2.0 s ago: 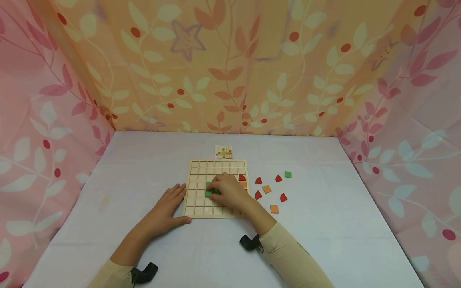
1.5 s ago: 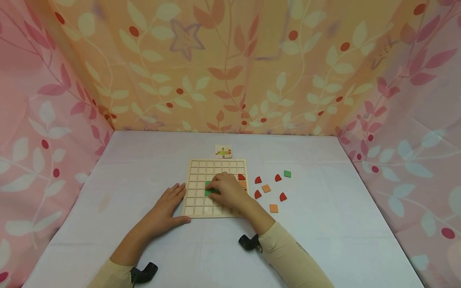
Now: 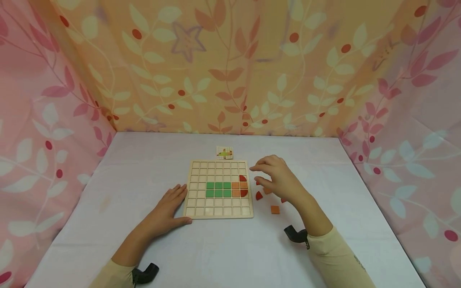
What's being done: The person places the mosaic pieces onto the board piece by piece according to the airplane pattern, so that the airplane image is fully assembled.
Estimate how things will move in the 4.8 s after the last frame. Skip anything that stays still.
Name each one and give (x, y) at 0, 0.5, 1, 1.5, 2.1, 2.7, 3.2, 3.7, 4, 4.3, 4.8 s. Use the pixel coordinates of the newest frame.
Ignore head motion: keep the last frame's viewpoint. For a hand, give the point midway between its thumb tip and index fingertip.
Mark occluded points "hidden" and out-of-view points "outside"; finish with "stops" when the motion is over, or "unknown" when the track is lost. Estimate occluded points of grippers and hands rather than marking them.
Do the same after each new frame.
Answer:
green square tile: (288, 175) (288, 175) (288, 175) (289, 175) (289, 176) (286, 174) (281, 169) (264, 170) (249, 172) (234, 176) (211, 185)
right hand: (252, 176) (271, 172) (286, 171) (290, 174) (288, 176) (287, 175) (280, 170) (262, 171) (248, 173) (232, 177) (210, 185)

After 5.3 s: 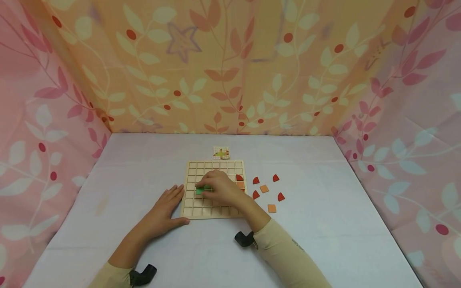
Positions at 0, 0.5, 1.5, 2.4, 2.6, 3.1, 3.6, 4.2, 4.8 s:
right hand: (197, 191) (195, 193) (194, 195) (211, 185) (220, 184) (241, 179) (253, 177) (257, 179) (255, 181)

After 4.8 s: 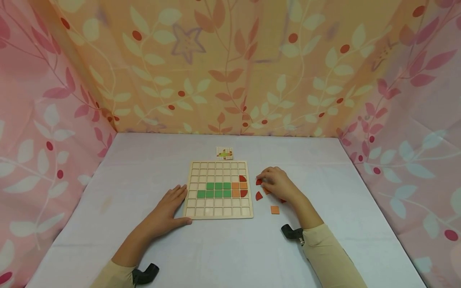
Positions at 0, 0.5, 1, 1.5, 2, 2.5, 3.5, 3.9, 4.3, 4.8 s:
red quarter-circle tile: (259, 182) (258, 182) (258, 182) (257, 181) (253, 177) (238, 176) (208, 183) (201, 185) stops
right hand: (259, 182) (258, 183) (258, 183) (257, 182) (253, 178) (238, 176) (207, 183) (200, 185) stops

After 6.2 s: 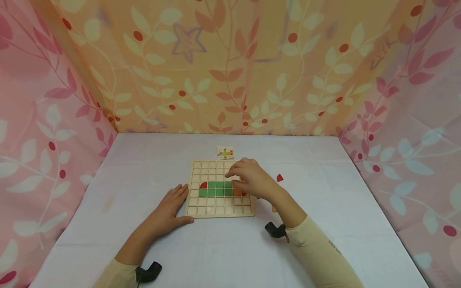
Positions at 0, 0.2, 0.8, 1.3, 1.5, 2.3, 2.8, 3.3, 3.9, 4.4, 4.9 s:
red quarter-circle tile: (260, 195) (260, 195) (260, 195) (260, 195) (260, 194) (260, 195) (259, 195) (259, 195) (252, 186) (234, 184) (216, 185)
right hand: (228, 182) (236, 182) (257, 187) (260, 192) (261, 194) (260, 195) (259, 196) (260, 196) (253, 188) (233, 184) (215, 186)

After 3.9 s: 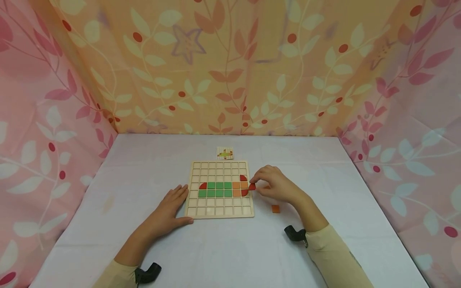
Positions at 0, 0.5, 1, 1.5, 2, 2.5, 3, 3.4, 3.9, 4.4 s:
red quarter-circle tile: (252, 187) (233, 184) (216, 186) (203, 190) (195, 193) stops
right hand: (253, 188) (233, 185) (214, 187) (200, 191) (194, 193) (191, 195) (192, 195) (205, 189) (238, 186) (256, 188)

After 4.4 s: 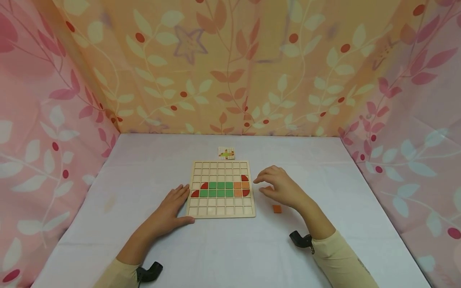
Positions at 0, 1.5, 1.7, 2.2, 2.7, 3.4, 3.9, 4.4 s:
orange square tile: hidden (269, 191) (269, 191) (268, 186) (258, 178) (234, 175) (223, 176) (222, 177)
right hand: (257, 188) (269, 192) (269, 193) (268, 188) (258, 180) (232, 176) (221, 176) (219, 177)

